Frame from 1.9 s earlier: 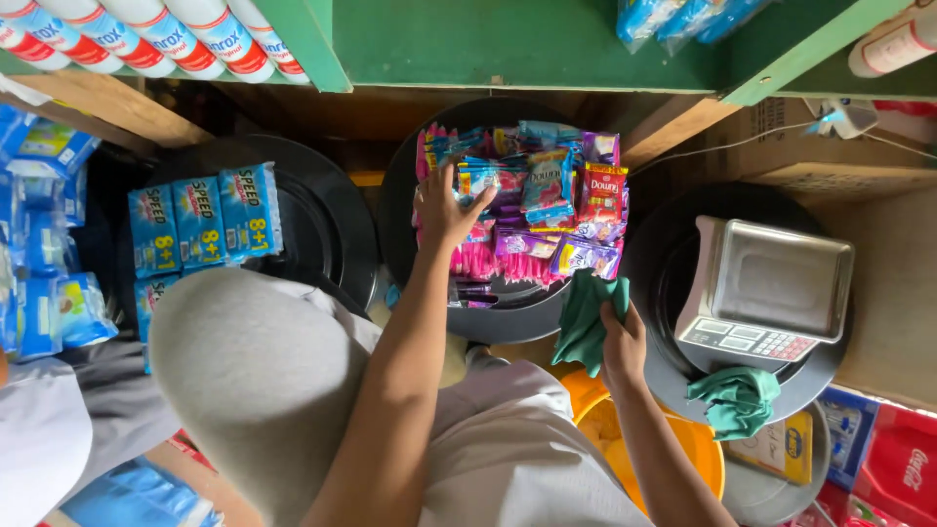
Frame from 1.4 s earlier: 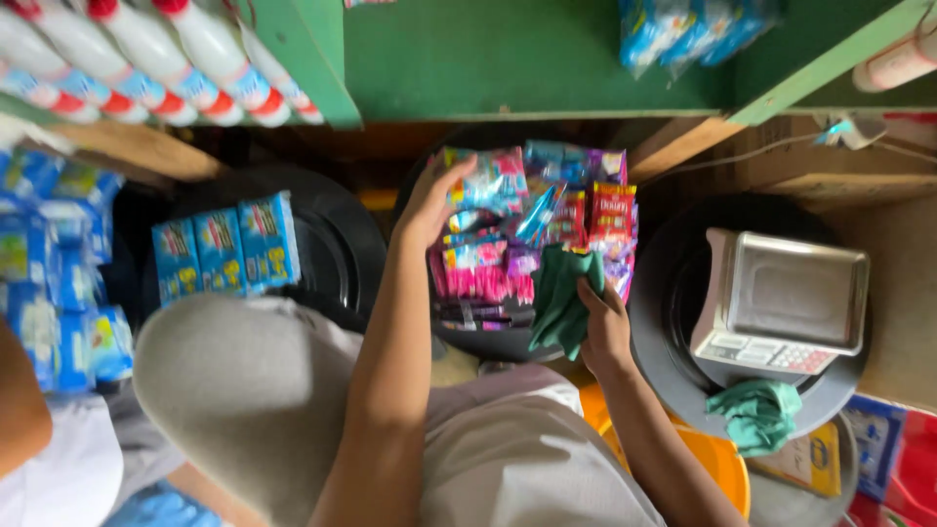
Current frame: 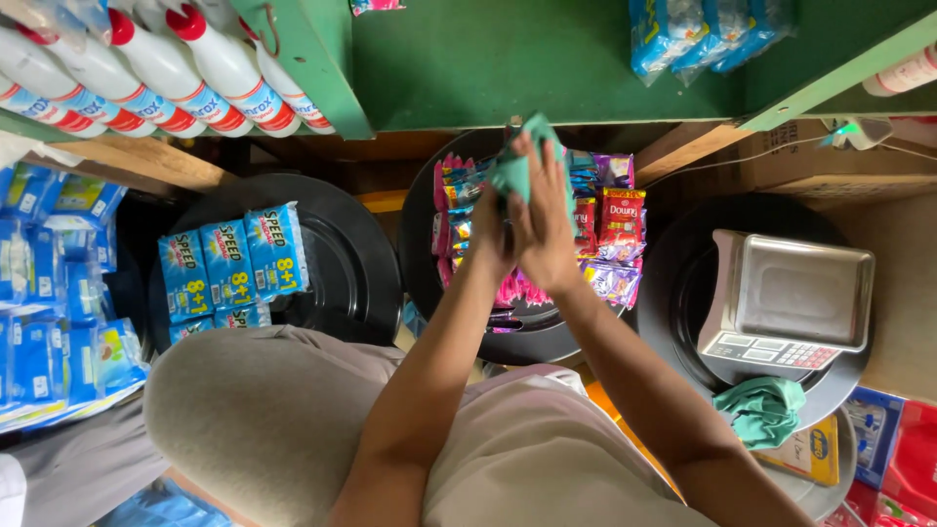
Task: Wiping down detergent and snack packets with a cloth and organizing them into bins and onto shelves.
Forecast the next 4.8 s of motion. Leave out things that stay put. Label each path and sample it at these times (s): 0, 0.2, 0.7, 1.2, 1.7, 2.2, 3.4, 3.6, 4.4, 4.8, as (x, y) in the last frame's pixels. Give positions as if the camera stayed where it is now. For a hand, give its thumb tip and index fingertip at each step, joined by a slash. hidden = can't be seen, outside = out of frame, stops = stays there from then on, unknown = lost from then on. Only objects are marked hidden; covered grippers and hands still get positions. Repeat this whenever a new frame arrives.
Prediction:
green wiping cloth: (524, 164) (533, 155) (540, 160) (601, 188) (532, 184) (493, 193) (520, 237) (552, 229) stops
bundle of blue Downy sachets: (511, 154) (516, 158) (521, 163) (511, 158) (530, 145) (507, 146) (486, 151) (486, 149) (516, 140) (499, 88)
left hand: (495, 169)/(515, 153) (506, 155)/(518, 128) (513, 152)/(526, 131) (487, 144)/(526, 130) (506, 153)/(526, 145) (467, 140)/(515, 144) (446, 116)/(499, 118) (449, 125)/(483, 112) (475, 156)/(490, 154) (474, 137)/(474, 122)
right hand: (516, 195)/(525, 142) (527, 189)/(545, 138) (532, 193)/(551, 143) (651, 179)/(618, 150) (529, 213)/(540, 153) (504, 217)/(509, 155) (541, 224)/(524, 216) (584, 205)/(568, 196) (542, 210)/(557, 170) (492, 108)/(502, 88)

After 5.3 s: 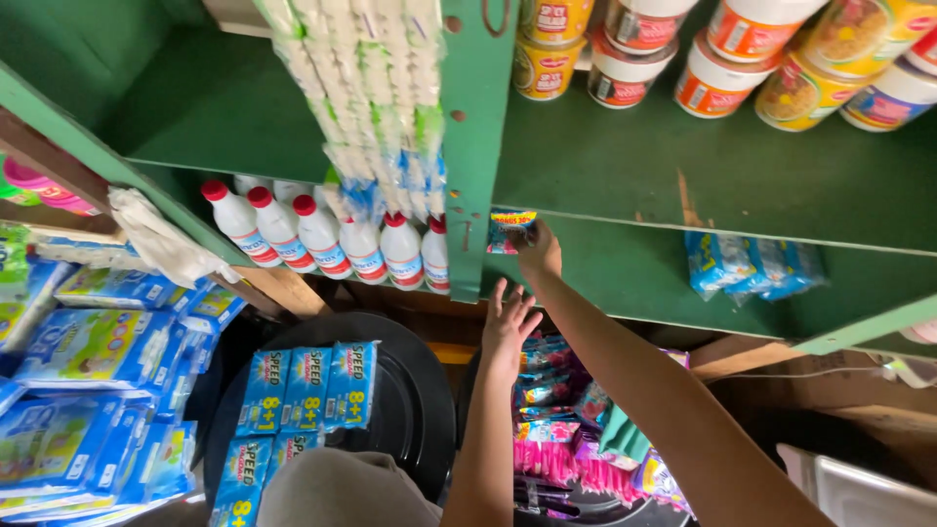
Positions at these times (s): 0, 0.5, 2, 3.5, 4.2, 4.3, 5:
green wiping cloth: (625, 432) (625, 432) (650, 424) (692, 437) (719, 445) (716, 444) (662, 394)
bundle of blue Downy sachets: (511, 231) (514, 233) (493, 223) stops
bundle of blue Downy sachets: (546, 430) (546, 430) (546, 430) (546, 430) (562, 439) (557, 440) (601, 361)
left hand: (513, 297)/(502, 280) (509, 294)/(504, 276) (609, 403)/(604, 385) (728, 401)/(676, 387) (565, 440)/(565, 418) (562, 439)/(554, 418) (609, 350)/(634, 357)
right hand: (510, 232)/(522, 225) (493, 225)/(530, 215) (666, 432)/(686, 413) (709, 408)/(678, 385) (766, 423)/(701, 392) (753, 421)/(698, 394) (651, 413)/(664, 366)

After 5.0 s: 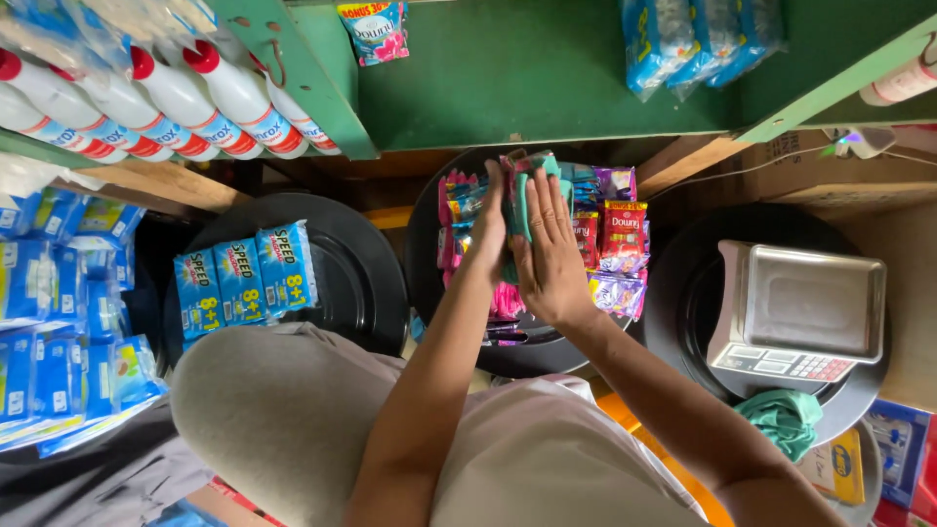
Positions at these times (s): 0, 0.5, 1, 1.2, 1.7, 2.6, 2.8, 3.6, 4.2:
green wiping cloth: (527, 205) (500, 196) (451, 177) (459, 155) (404, 175) (132, 484) (175, 466) (278, 281) (274, 311)
bundle of blue Downy sachets: (512, 183) (485, 182) (435, 174) (449, 179) (389, 182) (132, 502) (185, 497) (230, 358) (244, 345)
left hand: (491, 167)/(532, 169) (478, 167)/(490, 162) (431, 159)/(450, 148) (429, 156)/(444, 145) (371, 181)/(365, 158) outside/(107, 477) (149, 521)/(165, 471) (195, 375)/(233, 323) (229, 341)/(250, 322)
right hand: (525, 229)/(536, 172) (495, 228)/(496, 171) (454, 208)/(448, 155) (457, 153)/(460, 106) (397, 170)/(397, 122) (143, 489)/(102, 451) (159, 467)/(126, 444) (267, 276)/(239, 293) (266, 293)/(241, 303)

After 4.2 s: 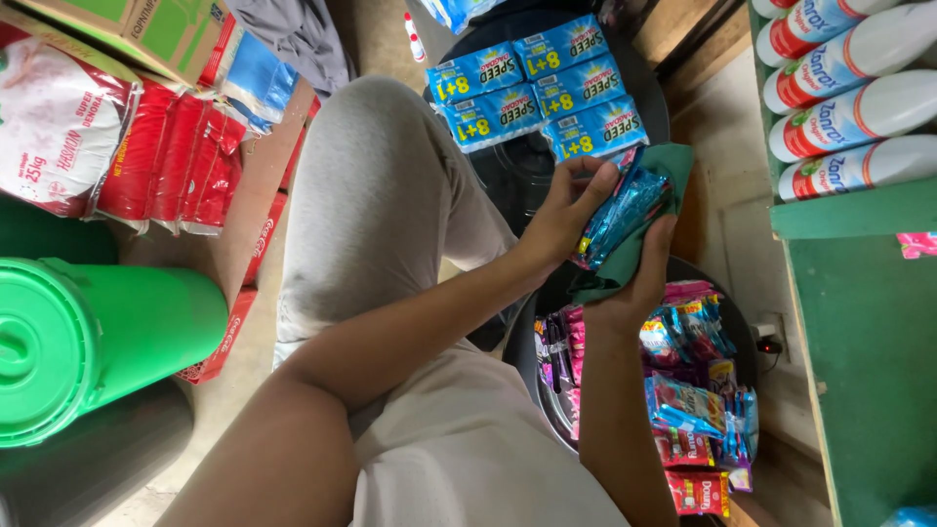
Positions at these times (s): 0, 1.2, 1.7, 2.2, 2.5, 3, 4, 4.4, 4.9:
green wiping cloth: (644, 227) (650, 229) (671, 286) (665, 320) (656, 328) (662, 333) (764, 219) (676, 115) (689, 131)
bundle of blue Downy sachets: (621, 212) (627, 211) (692, 228) (685, 257) (675, 271) (692, 281) (748, 182) (638, 162) (645, 174)
left hand: (605, 174)/(603, 170) (638, 183)/(618, 176) (706, 202)/(690, 173) (311, 48)/(262, 5) (285, 98)/(212, 41) (725, 180)/(722, 106) (740, 149)/(757, 154) (612, 113)/(637, 91) (620, 125)/(641, 110)
right hand: (676, 228)/(650, 185) (671, 232)/(667, 192) (730, 253)/(701, 205) (718, 286)/(700, 247) (707, 297)/(693, 257) (724, 301)/(710, 256) (710, 261)/(786, 219) (690, 128)/(706, 73) (714, 146)/(696, 100)

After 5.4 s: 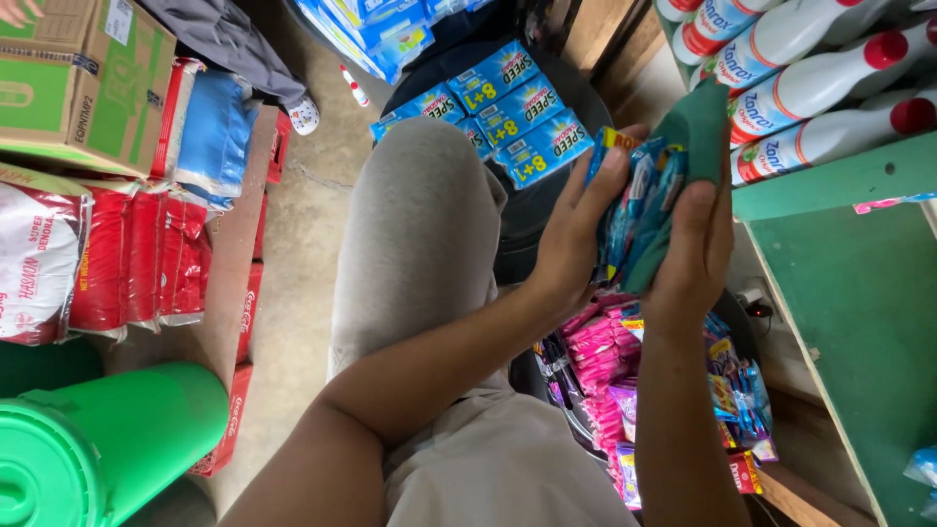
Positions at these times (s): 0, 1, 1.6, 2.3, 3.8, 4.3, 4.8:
green wiping cloth: (688, 161) (648, 360) (649, 352) (654, 375) (652, 368) (652, 368) (644, 367)
bundle of blue Downy sachets: (635, 202) (643, 223) (631, 231) (667, 254) (657, 258) stops
left hand: (606, 152)/(638, 132) (640, 173)/(658, 188) (630, 182)/(651, 205) (675, 203)/(679, 218) (665, 214)/(644, 217) stops
right hand: (699, 192)/(698, 130) (697, 360)/(673, 325) (697, 350)/(672, 315) (706, 376)/(682, 341) (702, 365)/(681, 336) (700, 363)/(678, 335) (688, 352)/(663, 324)

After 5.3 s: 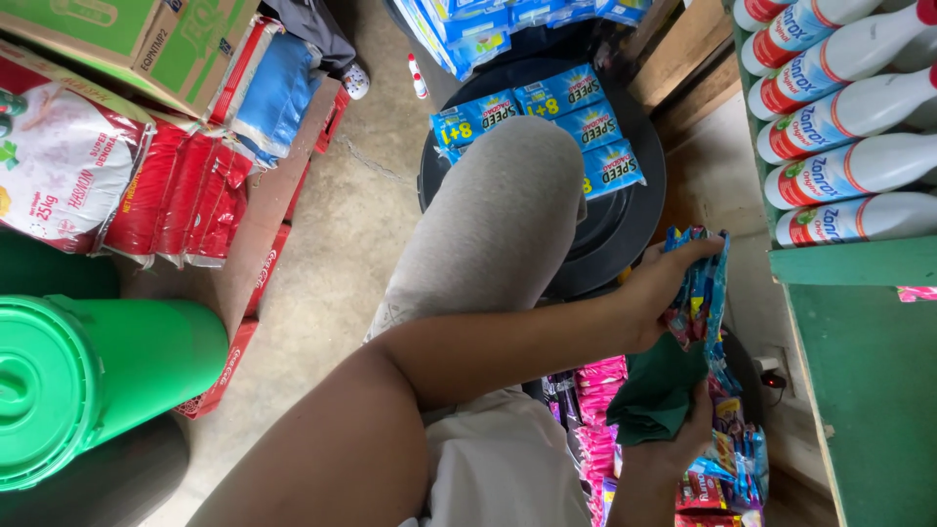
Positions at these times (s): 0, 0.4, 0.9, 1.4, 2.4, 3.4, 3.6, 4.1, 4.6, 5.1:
bundle of blue Downy sachets: (698, 284) (695, 286) (689, 284) (689, 283) (684, 288) (689, 289) (689, 290) (685, 292) (716, 354) (706, 348)
left hand: (719, 243)/(689, 249) (716, 246)/(677, 249) (709, 242)/(669, 245) (712, 243)/(675, 244) (705, 247)/(667, 247) (710, 249)/(672, 249) (712, 250)/(671, 250) (707, 254)/(666, 254) (748, 359)/(738, 319) (717, 373)/(705, 313)
right hand: (709, 384)/(688, 351) (701, 388)/(681, 357) (700, 388)/(680, 357) (696, 385)/(676, 355) (689, 383)/(671, 355) (690, 382)/(671, 353) (689, 381)/(669, 351) (691, 381)/(671, 351) (755, 381)/(724, 335) (731, 378)/(700, 349)

